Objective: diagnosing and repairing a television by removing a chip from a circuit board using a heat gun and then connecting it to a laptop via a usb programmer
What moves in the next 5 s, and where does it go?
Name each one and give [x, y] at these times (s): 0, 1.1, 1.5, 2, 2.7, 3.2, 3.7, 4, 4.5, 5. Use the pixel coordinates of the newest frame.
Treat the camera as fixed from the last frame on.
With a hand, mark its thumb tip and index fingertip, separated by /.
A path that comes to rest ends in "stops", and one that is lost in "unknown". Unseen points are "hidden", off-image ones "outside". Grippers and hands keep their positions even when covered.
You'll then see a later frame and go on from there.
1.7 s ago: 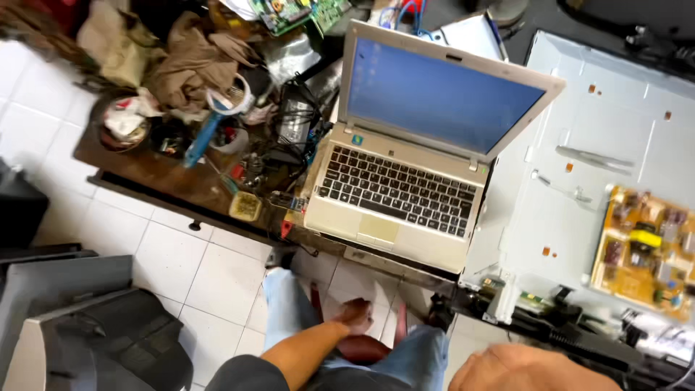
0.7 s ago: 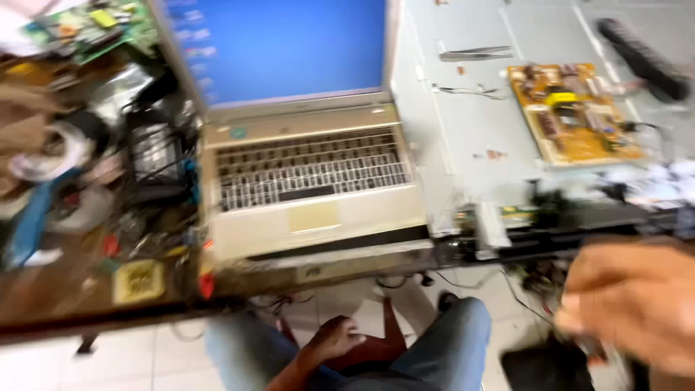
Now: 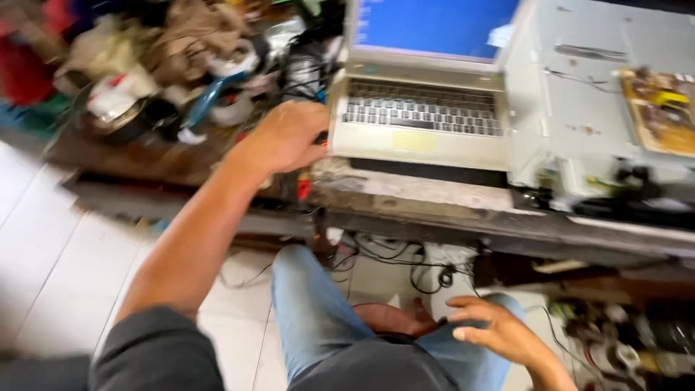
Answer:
USB chip programmer: [320, 138] [378, 305] [416, 267] [409, 296] [399, 293] [395, 292] [380, 279] [398, 271] [394, 279] [396, 277]
tiny black chip: [571, 127] [566, 129] [456, 256] [427, 278] [416, 274] [414, 276] [412, 281] [412, 284] [410, 289] hidden
left hand: [322, 158]/[326, 135] [387, 287]/[378, 288] [434, 258]/[430, 258] [424, 274]/[424, 274] [411, 270]/[412, 270] [409, 271]/[408, 271] [372, 264]/[380, 260] [383, 266]/[383, 255] [398, 295]/[394, 267] [395, 286]/[391, 263]
right hand: [456, 326]/[453, 326] [569, 132]/[570, 133] [466, 254]/[471, 257] [429, 282]/[429, 279] [415, 278]/[419, 270] [414, 279]/[420, 272] [410, 300]/[412, 297] [416, 289]/[417, 285] [412, 294]/[415, 285] [410, 308]/[414, 306]

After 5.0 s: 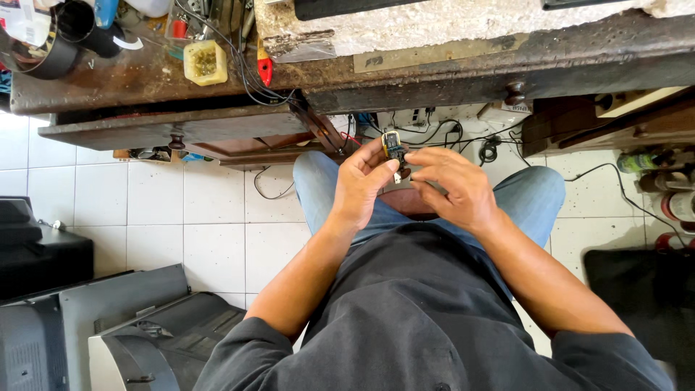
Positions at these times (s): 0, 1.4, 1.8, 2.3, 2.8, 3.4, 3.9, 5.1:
USB chip programmer: [393, 150] [398, 163] [402, 164] [400, 165] [393, 161] [366, 170] [197, 11] outside
left hand: [396, 161]/[390, 136] [407, 176]/[401, 147] [410, 181]/[407, 148] [405, 176]/[404, 147] [404, 177]/[393, 141] [378, 176]/[370, 149] [224, 20]/outside [246, 2]/outside
right hand: [408, 179]/[411, 176] [413, 166]/[413, 170] [411, 179]/[411, 168] [414, 177]/[411, 161] [413, 171]/[412, 155] [381, 174]/[377, 165] outside outside

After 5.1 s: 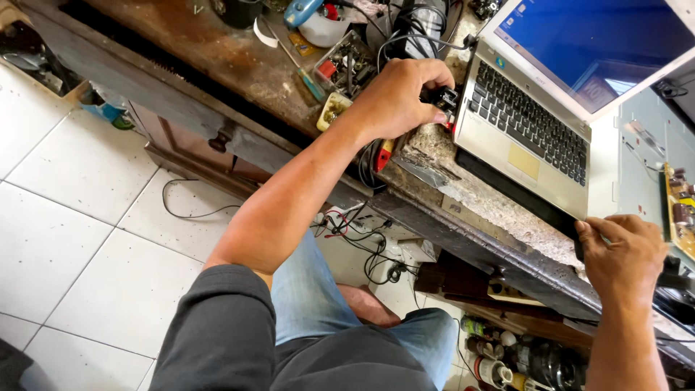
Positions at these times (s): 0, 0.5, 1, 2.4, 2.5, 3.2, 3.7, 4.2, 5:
USB chip programmer: [440, 99] [446, 105] [453, 110] stops
left hand: [443, 122]/[449, 94] [470, 138]/[490, 67] [336, 325]/[335, 295] [342, 314]/[340, 298] stops
right hand: [579, 224]/[591, 217] [561, 210]/[593, 196] [524, 187]/[548, 157] [526, 179]/[548, 158] [526, 179]/[546, 161] [534, 184]/[577, 172] [550, 188]/[585, 170] [543, 186]/[576, 169] [533, 184]/[561, 183]

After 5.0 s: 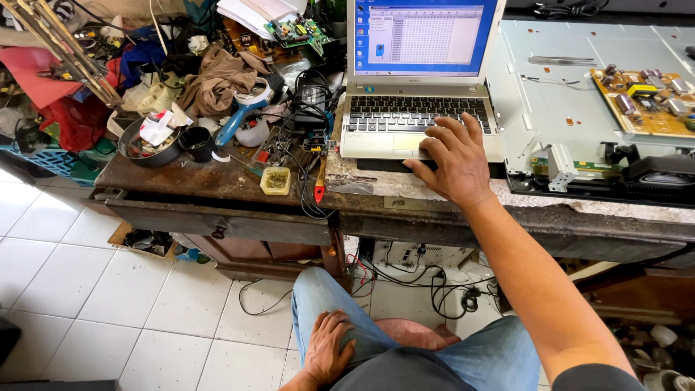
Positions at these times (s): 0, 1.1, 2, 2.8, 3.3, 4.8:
right hand: [403, 160]/[425, 148] [403, 160]/[420, 139] [404, 160]/[419, 133] [404, 160]/[429, 146] [404, 159]/[424, 146] [405, 158]/[420, 122]

